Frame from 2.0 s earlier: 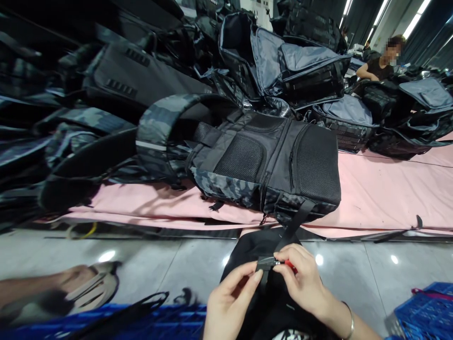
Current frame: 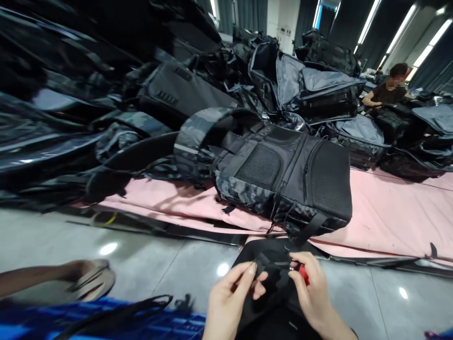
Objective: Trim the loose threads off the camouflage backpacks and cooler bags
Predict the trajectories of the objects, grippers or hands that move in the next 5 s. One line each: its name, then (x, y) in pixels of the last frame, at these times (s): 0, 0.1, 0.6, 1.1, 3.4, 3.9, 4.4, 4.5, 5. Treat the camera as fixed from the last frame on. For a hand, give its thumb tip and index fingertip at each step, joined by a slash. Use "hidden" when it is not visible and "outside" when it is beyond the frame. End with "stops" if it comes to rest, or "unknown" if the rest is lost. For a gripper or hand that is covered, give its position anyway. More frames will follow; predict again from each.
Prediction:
camouflage backpack: (282, 179) (281, 178) (283, 177) (283, 176) (285, 184) (294, 186) (265, 193) (259, 191) (266, 196)
red-handled thread snips: (297, 268) (293, 268) (289, 269) (290, 267) hidden hidden (347, 199) (323, 175) (240, 167)
left hand: (256, 268)/(260, 273) (260, 271)/(263, 274) (267, 274)/(269, 274) (269, 278)/(269, 270) (206, 217)/(211, 212) (223, 193)/(222, 198) unknown

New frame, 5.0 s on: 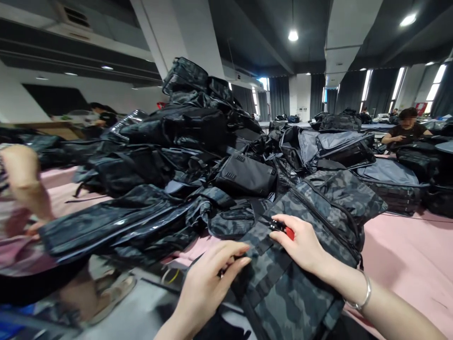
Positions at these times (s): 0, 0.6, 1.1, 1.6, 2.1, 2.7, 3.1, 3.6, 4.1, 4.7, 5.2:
camouflage backpack: (301, 250) (300, 250) (292, 248) (293, 247) (292, 247) (297, 242) (295, 240) stops
red-handled thread snips: (282, 228) (283, 230) (291, 275) (290, 287) (296, 293) (328, 253) (328, 252) (327, 253) (326, 254) (315, 270) (312, 270)
left hand: (245, 261)/(244, 263) (245, 253)/(243, 266) (256, 294)/(250, 283) (251, 287)/(249, 286) (253, 288)/(250, 287) (275, 254)/(291, 238) (291, 254)/(294, 254) (272, 245)/(272, 249) (292, 258)/(292, 261) (284, 257)/(285, 264) (285, 257)/(285, 264)
right hand: (273, 233)/(271, 222) (275, 232)/(277, 228) (285, 279)/(286, 270) (286, 294)/(286, 288) (286, 267)/(284, 278) (318, 252)/(322, 245) (318, 252)/(322, 245) (316, 252)/(320, 245) (315, 253)/(319, 245) (310, 274)/(309, 269) (309, 272)/(308, 270)

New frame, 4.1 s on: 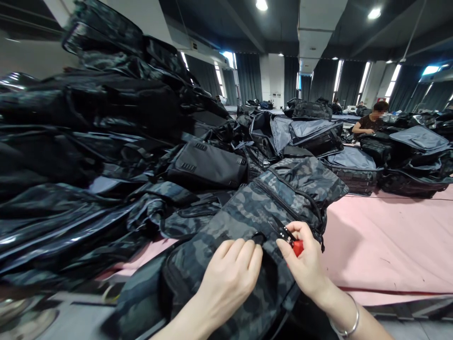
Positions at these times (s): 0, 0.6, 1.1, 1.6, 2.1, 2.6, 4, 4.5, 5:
camouflage backpack: (258, 234) (259, 236) (259, 234) (258, 235) (254, 225) (264, 225) hidden hidden (317, 253)
red-handled thread snips: (292, 242) (281, 260) (278, 261) (315, 235) (316, 236) (306, 255) hidden hidden (292, 200)
left hand: (255, 253)/(257, 256) (247, 252)/(249, 260) (248, 253)/(248, 260) (238, 240)/(242, 239) (269, 248)/(276, 252) (265, 255)/(268, 257) unknown
right hand: (281, 243)/(285, 235) (275, 265)/(275, 260) (275, 263)/(274, 261) (304, 235)/(308, 228) (305, 234)/(309, 226) (296, 259)/(298, 250) unknown

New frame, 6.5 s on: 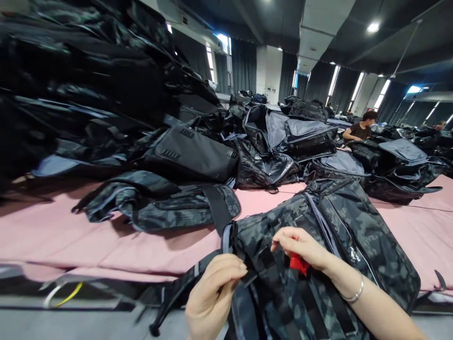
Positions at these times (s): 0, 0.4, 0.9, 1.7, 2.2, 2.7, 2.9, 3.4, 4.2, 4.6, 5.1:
camouflage backpack: (319, 264) (318, 264) (318, 266) (321, 261) (320, 256) (321, 257) (320, 257) (313, 238) (305, 228) (302, 225) (307, 224)
red-handled thread snips: (296, 260) (285, 266) (289, 261) (278, 252) (294, 240) (299, 236) (305, 229) (366, 294) (340, 277) (338, 261) (330, 290)
left hand: (236, 276)/(244, 278) (236, 280)/(242, 282) (234, 277)/(242, 279) (245, 260)/(239, 271) (260, 244)/(262, 238) (275, 231)/(271, 236) (267, 230)/(265, 227) (277, 207)/(279, 199) (312, 280)/(309, 289) (305, 271)/(299, 281) (300, 265)/(294, 280)
right hand: (276, 245)/(275, 253) (266, 277)/(270, 276) (267, 271)/(273, 274) (267, 261)/(269, 250) (289, 220)/(286, 226) (296, 211)/(288, 222) (305, 207)/(295, 220) (353, 285)/(349, 279) (328, 268)/(330, 272) (329, 253)/(331, 254) (321, 290)/(321, 276)

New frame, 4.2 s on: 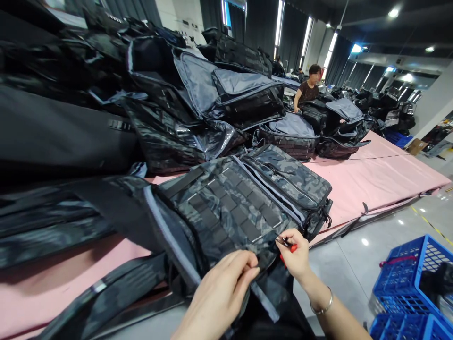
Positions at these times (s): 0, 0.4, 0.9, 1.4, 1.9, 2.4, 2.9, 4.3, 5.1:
red-handled thread snips: (289, 245) (286, 231) (272, 270) (278, 265) (271, 259) (274, 260) (267, 266) (273, 265) (290, 265)
left hand: (253, 266)/(251, 275) (236, 266)/(232, 278) (228, 263)/(224, 281) (232, 269)/(228, 276) (239, 280)/(244, 267) (225, 266)/(225, 260) (227, 272)/(226, 264) (255, 282)/(258, 293) (247, 281)/(254, 275)
right hand: (276, 242)/(279, 243) (276, 226)/(278, 227) (262, 274)/(261, 260) (264, 267)/(262, 255) (250, 258)/(263, 268) (260, 266)/(263, 248) (259, 271)/(257, 260) (253, 277)/(258, 269) (277, 275)/(277, 266)

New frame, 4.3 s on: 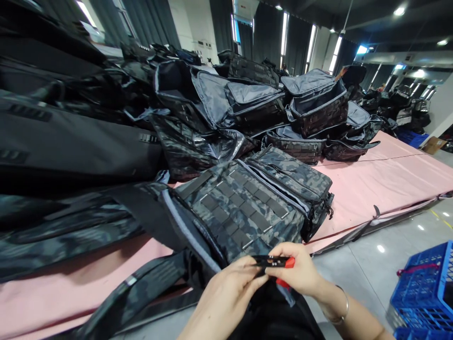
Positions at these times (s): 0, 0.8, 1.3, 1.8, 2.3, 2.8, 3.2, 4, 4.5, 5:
red-handled thread snips: (281, 263) (297, 263) (293, 266) (299, 263) (294, 265) (287, 265) (287, 260) (279, 270) (288, 270) (294, 251)
left hand: (266, 277)/(268, 288) (258, 276)/(264, 272) (258, 279)/(264, 274) (258, 278)/(264, 275) (257, 279)/(265, 275) (260, 280)/(264, 261) (244, 266)/(241, 279) (243, 264)/(240, 282) (244, 267)/(240, 283) (266, 280)/(263, 285)
right hand: (263, 272)/(268, 266) (285, 272)/(285, 263) (281, 276)/(282, 266) (287, 272)/(288, 263) (282, 270)/(285, 266) (271, 258)/(276, 270) (274, 266)/(274, 250) (268, 276)/(267, 263) (277, 274)/(276, 265) (284, 246)/(282, 248)

